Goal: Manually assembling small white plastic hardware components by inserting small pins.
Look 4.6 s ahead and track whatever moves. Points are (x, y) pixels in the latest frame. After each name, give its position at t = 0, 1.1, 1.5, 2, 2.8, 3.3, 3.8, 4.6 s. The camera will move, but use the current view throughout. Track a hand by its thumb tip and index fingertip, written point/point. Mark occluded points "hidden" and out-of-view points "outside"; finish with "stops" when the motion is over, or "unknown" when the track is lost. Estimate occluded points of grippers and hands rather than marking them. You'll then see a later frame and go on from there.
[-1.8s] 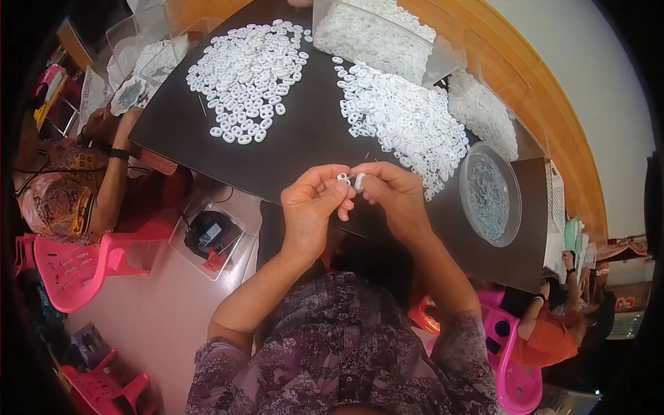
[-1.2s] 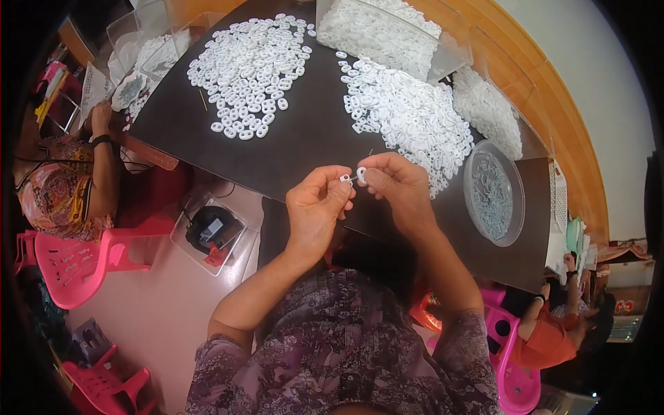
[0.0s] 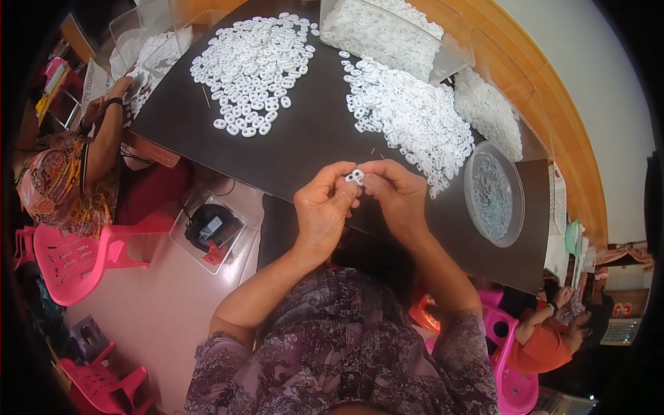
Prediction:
small white plastic insert: (350, 178) (356, 179) (356, 181) (357, 184) (354, 183) (355, 184) (351, 188) (350, 193)
white oval two-hole plastic shell: (358, 176) (359, 174) (357, 176) (359, 178) (357, 179) (358, 179) (353, 183) (353, 190)
left hand: (355, 182)/(355, 167) (353, 176)/(357, 164) (350, 179)/(355, 166) (352, 183)/(358, 168) (350, 182)/(350, 171) (351, 184)/(356, 165) (345, 188)/(348, 168) (344, 192)/(348, 177)
right hand: (367, 177)/(362, 170) (362, 190)/(362, 166) (363, 186)/(361, 166) (359, 193)/(365, 171) (359, 190)/(362, 168) (357, 194)/(363, 176) (352, 193)/(356, 172) (350, 195)/(359, 183)

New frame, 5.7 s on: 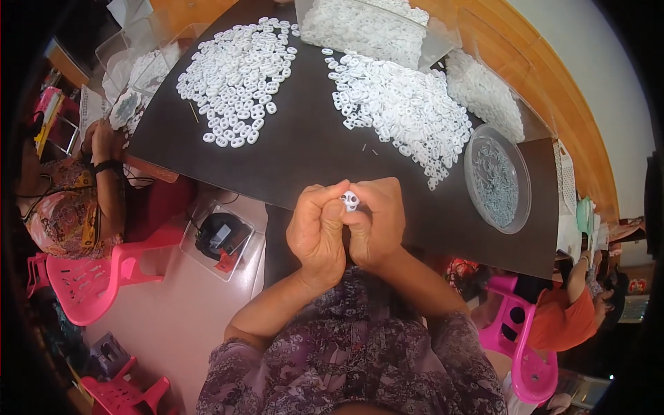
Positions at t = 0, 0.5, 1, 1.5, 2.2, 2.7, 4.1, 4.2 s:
left hand: (337, 202)/(343, 187) (336, 213)/(335, 196) (340, 203)/(342, 190) (342, 177)/(341, 164) (355, 150)/(355, 142) (344, 128)/(337, 121) (335, 176)/(337, 170) (335, 177)/(337, 170)
right hand: (339, 206)/(353, 187) (337, 214)/(349, 195) (344, 207)/(356, 194) (514, 140)/(518, 132) (484, 102)/(485, 96) (383, 143)/(384, 136) (348, 180)/(346, 169) (347, 180)/(346, 169)

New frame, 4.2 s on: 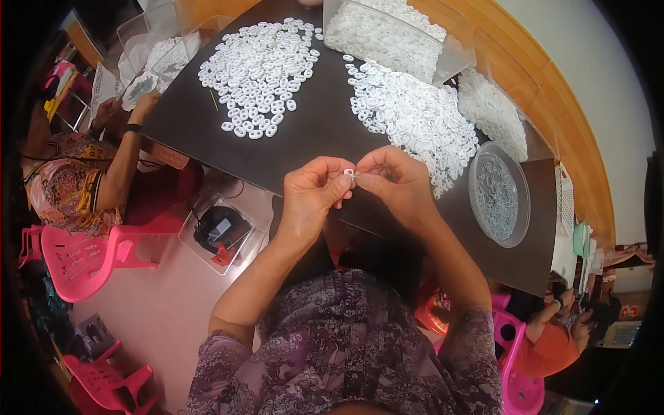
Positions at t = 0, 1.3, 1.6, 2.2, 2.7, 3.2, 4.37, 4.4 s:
small white plastic insert: (349, 173) (348, 180) (355, 176) (361, 178) (367, 180) (360, 178) (354, 184) (354, 184)
small metal pin: (354, 176) hidden (363, 177) (369, 178) (375, 181) (365, 180) (360, 183) (360, 183)
white oval two-hole plastic shell: hidden hidden hidden hidden (391, 172) (370, 181) stops
left hand: (351, 175)/(353, 169) (346, 184)/(349, 176) (357, 178)/(358, 166) (362, 181)/(365, 169) (367, 182)/(370, 171) (361, 180)/(364, 169) (354, 186)/(357, 176) (354, 186)/(357, 176)
right hand: (361, 180)/(361, 169) (358, 179)/(359, 173) (395, 179)/(396, 171) (429, 170)/(434, 167) (398, 174)/(393, 166) (376, 183)/(373, 175) (374, 178)/(367, 169) (374, 178)/(367, 169)

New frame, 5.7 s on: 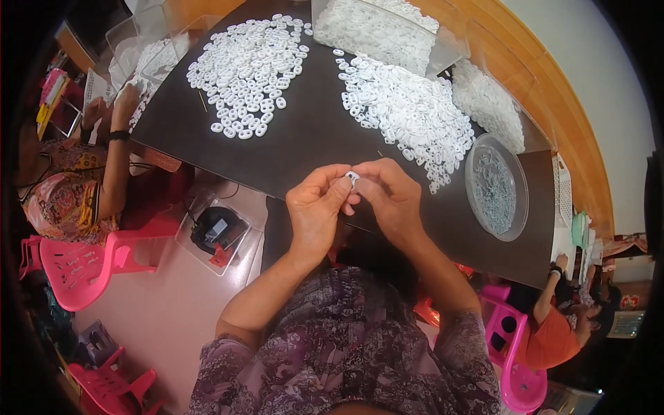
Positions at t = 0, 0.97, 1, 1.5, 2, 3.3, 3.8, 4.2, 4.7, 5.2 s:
small white plastic insert: (351, 181) (348, 187) (348, 187) (346, 191) (346, 194) hidden hidden hidden hidden hidden
white oval two-hole plastic shell: (354, 176) (349, 180) (349, 181) (348, 187) (348, 191) hidden hidden hidden hidden hidden
small white plastic insert: hidden hidden hidden hidden hidden hidden hidden hidden (337, 142) (349, 162)
left hand: (346, 178)/(350, 168) (342, 184)/(347, 169) (342, 184)/(347, 169) (339, 188)/(342, 175) (335, 193)/(339, 181) (354, 148)/(358, 141) (360, 128)/(359, 125) (360, 125)/(355, 121) (339, 145)/(333, 142) (350, 166)/(349, 161)
right hand: (360, 185)/(357, 169) (353, 194)/(353, 175) (353, 195)/(353, 176) (347, 198)/(351, 179) (339, 199)/(350, 184) (533, 97)/(535, 92) (373, 157)/(379, 156) (374, 155)/(379, 152) (392, 152)/(395, 150) (386, 165)/(391, 163)

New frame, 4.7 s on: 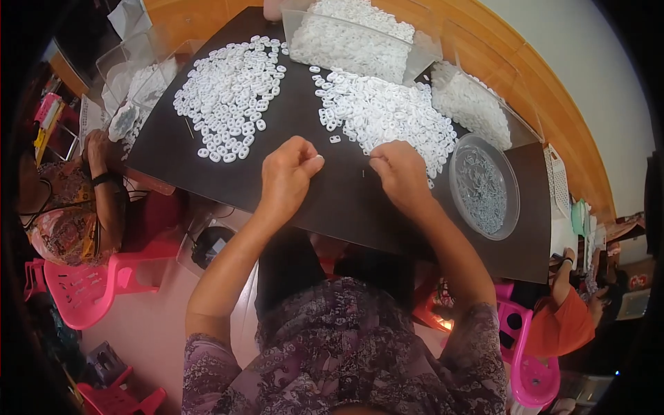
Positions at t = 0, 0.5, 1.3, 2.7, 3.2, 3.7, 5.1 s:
small white plastic insert: (317, 158) (329, 176) (333, 189) (331, 198) hidden hidden hidden
small metal pin: (363, 173) hidden hidden (337, 203) stops
left hand: (319, 160)/(313, 157) (330, 179)/(329, 175) (333, 190)/(333, 189) (333, 198)/(333, 199) unknown
right hand: (372, 162)/(375, 160) (368, 175)/(372, 173) (365, 189)/(369, 185) (345, 204)/(345, 192) unknown

